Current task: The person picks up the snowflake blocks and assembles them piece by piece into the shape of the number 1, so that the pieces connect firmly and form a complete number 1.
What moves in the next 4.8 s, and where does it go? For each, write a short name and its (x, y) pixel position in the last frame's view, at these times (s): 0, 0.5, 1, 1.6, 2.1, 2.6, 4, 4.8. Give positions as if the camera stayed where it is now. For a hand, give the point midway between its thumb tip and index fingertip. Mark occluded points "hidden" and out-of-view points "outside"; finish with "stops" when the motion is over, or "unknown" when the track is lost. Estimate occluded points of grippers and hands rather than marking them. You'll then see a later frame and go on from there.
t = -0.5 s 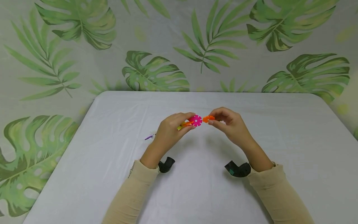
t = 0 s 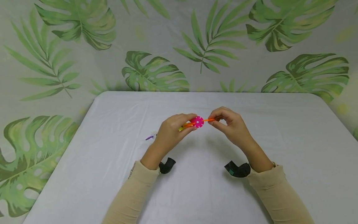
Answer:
multicolored snowflake block chain: (189, 125) (190, 126) (192, 128) (193, 127) (198, 133) (207, 147) (208, 152) (208, 154)
orange snowflake block: (209, 120) (209, 122) (208, 125) (212, 120) (217, 115) (218, 113) (208, 124) (207, 129)
left hand: (198, 123) (200, 124) (202, 126) (202, 125) (204, 127) (212, 131) (207, 136) (208, 141)
right hand: (212, 122) (212, 124) (212, 126) (213, 121) (219, 116) (221, 112) (211, 123) (210, 129)

